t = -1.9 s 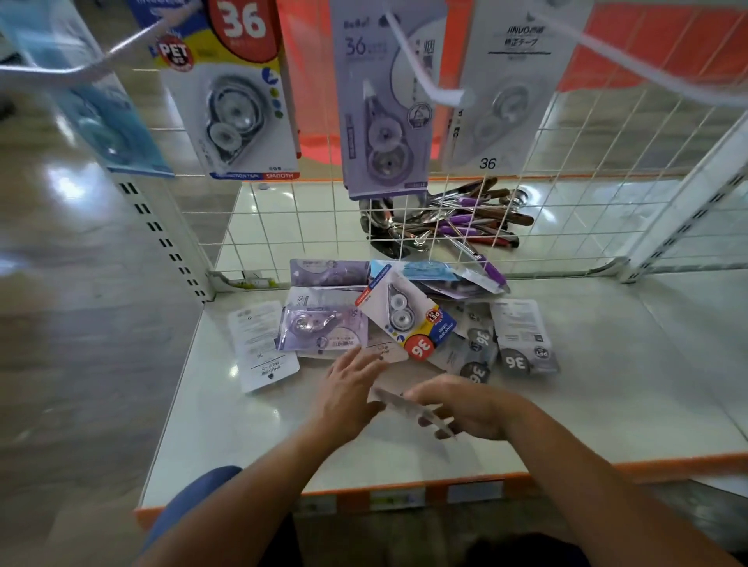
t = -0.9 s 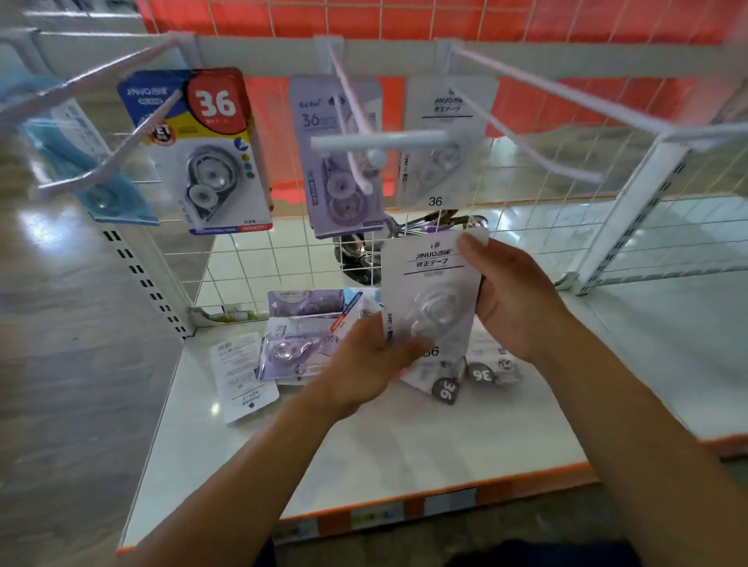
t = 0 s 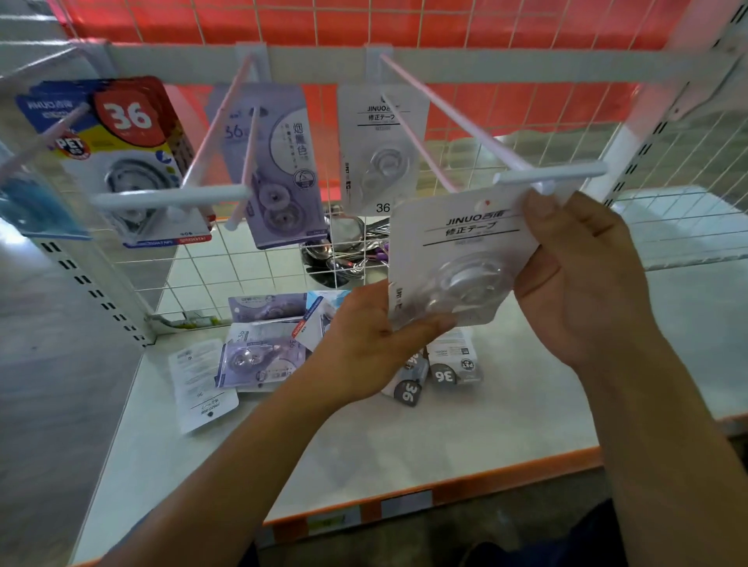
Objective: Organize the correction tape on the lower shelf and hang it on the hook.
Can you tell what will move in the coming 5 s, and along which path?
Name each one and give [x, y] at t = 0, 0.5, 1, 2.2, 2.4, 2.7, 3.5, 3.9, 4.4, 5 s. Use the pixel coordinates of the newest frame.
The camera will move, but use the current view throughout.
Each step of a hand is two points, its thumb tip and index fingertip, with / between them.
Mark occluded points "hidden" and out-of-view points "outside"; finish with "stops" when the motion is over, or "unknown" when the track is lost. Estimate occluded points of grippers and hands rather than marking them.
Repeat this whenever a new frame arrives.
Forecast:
white correction tape pack: [465, 255] [466, 251] [396, 172] [386, 159] stops
red and blue correction tape pack: [313, 320] [313, 320] [313, 320] [337, 379] [336, 370] [321, 357] [201, 313] [50, 318] [17, 316] [129, 187]
left hand: [451, 312]/[449, 303] [461, 309]/[449, 290] [399, 220]/[396, 211] [320, 370]/[323, 343] [330, 381]/[324, 361] [323, 371]/[323, 354] [207, 358]/[220, 324] [75, 380]/[90, 333] outside/[59, 334] [116, 220]/[137, 217]
right hand: [533, 202]/[498, 187] [529, 205]/[507, 194] [416, 140]/[432, 162] [386, 369]/[382, 369] [384, 371]/[391, 352] [360, 335]/[355, 329] [222, 255]/[208, 264] [31, 263]/outside outside [110, 117]/[131, 153]

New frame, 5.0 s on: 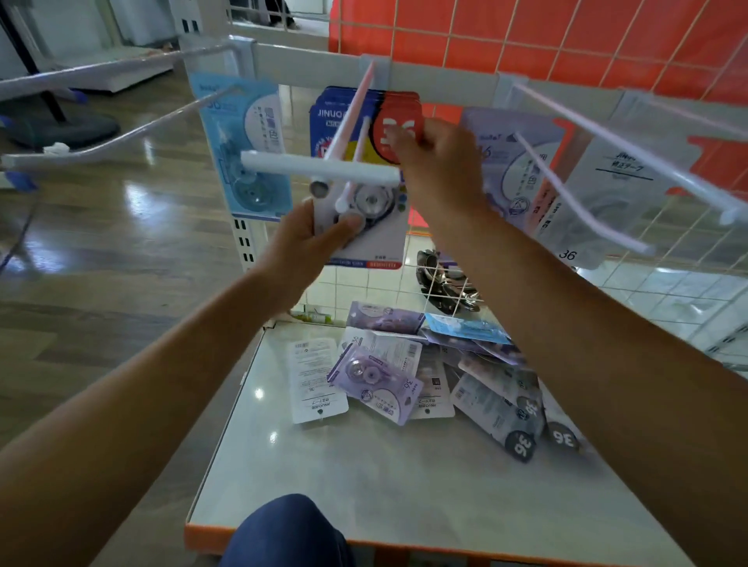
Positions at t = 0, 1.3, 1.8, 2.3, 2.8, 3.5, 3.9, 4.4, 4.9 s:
red and blue correction tape pack: [365, 187] hidden [349, 190] [349, 190] [349, 190] [349, 190] [349, 190] hidden hidden
red and blue correction tape pack: [563, 423] [571, 407] [608, 410] [626, 377] [501, 328] [366, 313] [344, 298] [366, 184] [367, 177]
left hand: [365, 215]/[359, 215] [549, 435]/[566, 401] [599, 430]/[591, 413] [607, 414]/[605, 386] [474, 365]/[479, 341] [341, 385]/[347, 337] [343, 366]/[329, 315] [354, 221]/[352, 232] [394, 334]/[378, 327]
right hand: [385, 124]/[405, 158] [581, 448]/[583, 405] [646, 384]/[644, 394] [677, 328]/[680, 333] [559, 270]/[546, 284] [428, 227]/[402, 212] [391, 204]/[375, 190] [396, 122]/[397, 155] [439, 307]/[436, 296]

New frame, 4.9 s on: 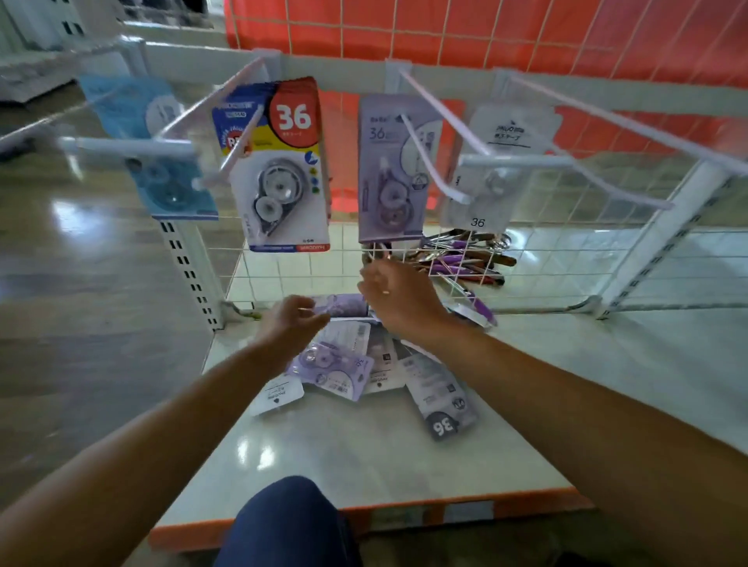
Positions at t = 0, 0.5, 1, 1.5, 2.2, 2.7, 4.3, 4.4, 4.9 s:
red and blue correction tape pack: [437, 395] [434, 401] [455, 384] [452, 367] [302, 303] [251, 286] [273, 180] stops
left hand: [331, 314]/[318, 310] [409, 403]/[431, 371] [430, 385]/[440, 385] [422, 369]/[431, 370] [245, 300]/[281, 297] [160, 284]/[219, 272] [295, 299]/[249, 284] [308, 320]/[263, 286] [348, 331]/[324, 281]
right hand: [362, 281]/[361, 272] [474, 422]/[447, 381] [487, 371]/[479, 374] [469, 304]/[475, 313] [335, 227]/[321, 234] [279, 177]/[277, 191] [339, 259]/[348, 236] [356, 319]/[359, 295] [345, 383]/[362, 345]

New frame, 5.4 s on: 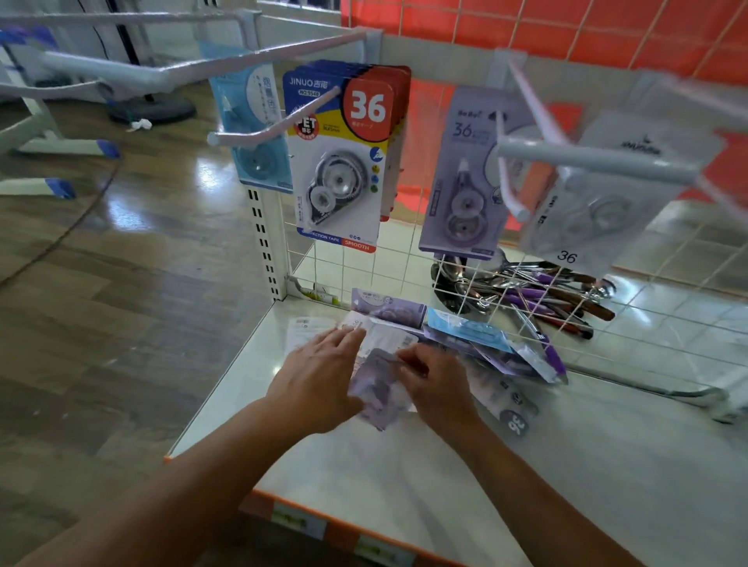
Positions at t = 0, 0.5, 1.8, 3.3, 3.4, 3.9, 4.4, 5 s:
purple correction tape pack: [381, 388] [452, 362] [491, 284] [484, 180] stops
white correction tape pack: [420, 392] [420, 392] [420, 392] [425, 402] [445, 421] [543, 395] outside outside
left hand: [374, 396]/[369, 316] [446, 394]/[458, 367] [465, 334]/[472, 305] [403, 407]/[407, 391] [415, 393]/[418, 385] [485, 344]/[502, 327] outside outside
right hand: [390, 359]/[386, 361] [460, 287]/[453, 277] [550, 196]/[510, 205] [443, 398]/[436, 404] [464, 377]/[465, 393] [570, 311]/[556, 332] outside outside

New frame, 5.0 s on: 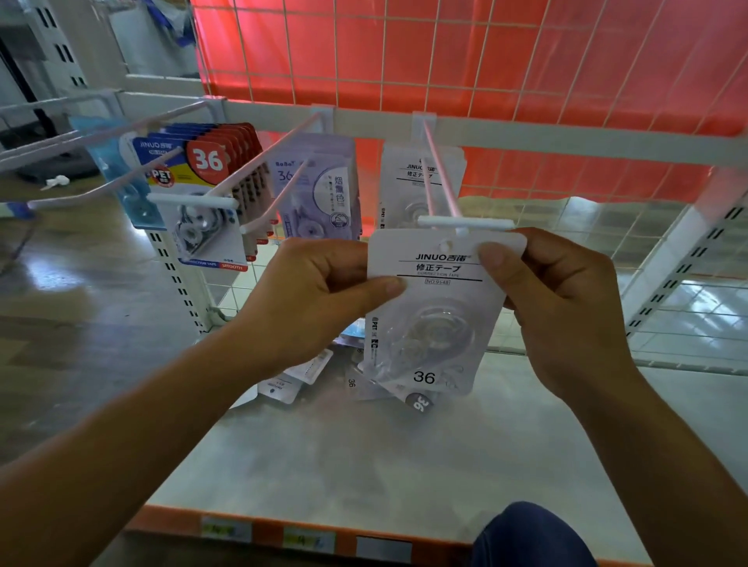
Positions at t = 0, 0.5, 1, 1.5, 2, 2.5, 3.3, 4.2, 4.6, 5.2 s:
white correction tape pack: [432, 311] [417, 230] [425, 201] [425, 201] [425, 201] [425, 201] [425, 201] [425, 201] [425, 201] hidden
white correction tape pack: [434, 347] [434, 347] [434, 347] [437, 346] [418, 349] [406, 353] [430, 318] [444, 308] [434, 317] [424, 240]
left hand: [402, 289]/[418, 254] [401, 196]/[391, 219] [388, 250]/[392, 266] [409, 353]/[404, 344] [408, 359]/[417, 333] [381, 327]/[396, 315] [390, 262]/[407, 255] [408, 248]/[413, 242] [404, 255]/[408, 246] [383, 210]/[394, 215]
right hand: [487, 250]/[462, 244] [444, 184]/[458, 210] [440, 283]/[438, 304] [442, 356]/[430, 350] [412, 327]/[412, 319] [440, 299]/[429, 299] [475, 263]/[468, 257] [503, 250]/[498, 238] [487, 255]/[481, 247] [457, 186]/[454, 195]

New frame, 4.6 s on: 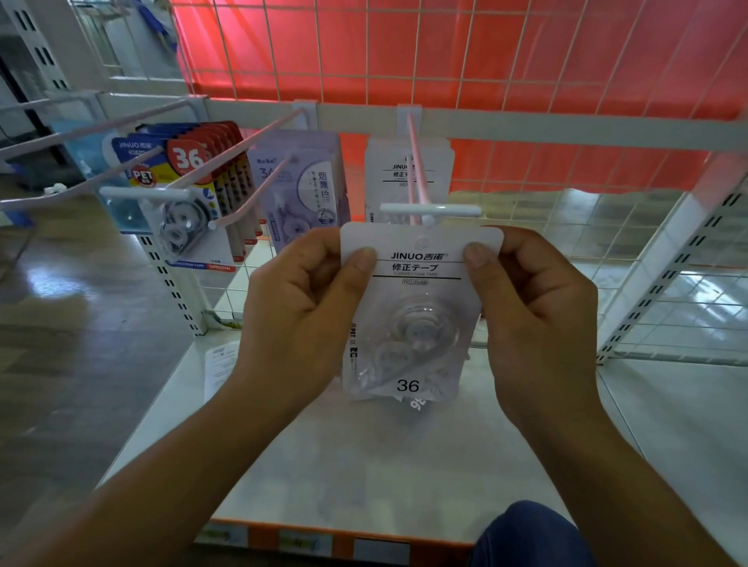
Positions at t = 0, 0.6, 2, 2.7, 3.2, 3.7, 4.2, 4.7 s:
white correction tape pack: [413, 311] [410, 234] [403, 211] stops
light blue correction tape pack: [382, 325] [382, 325] [361, 337] [230, 350] [145, 304] [39, 284] [45, 284] [162, 217]
left hand: [379, 246]/[382, 237] [368, 205]/[380, 210] [358, 330]/[357, 348] [228, 354]/[232, 344] [90, 323]/[103, 297] outside outside [84, 220]/[102, 236]
right hand: [466, 245]/[458, 236] [442, 178]/[438, 187] [381, 347]/[375, 335] [276, 316]/[286, 293] [112, 251]/[114, 237] outside outside [90, 150]/[89, 169]

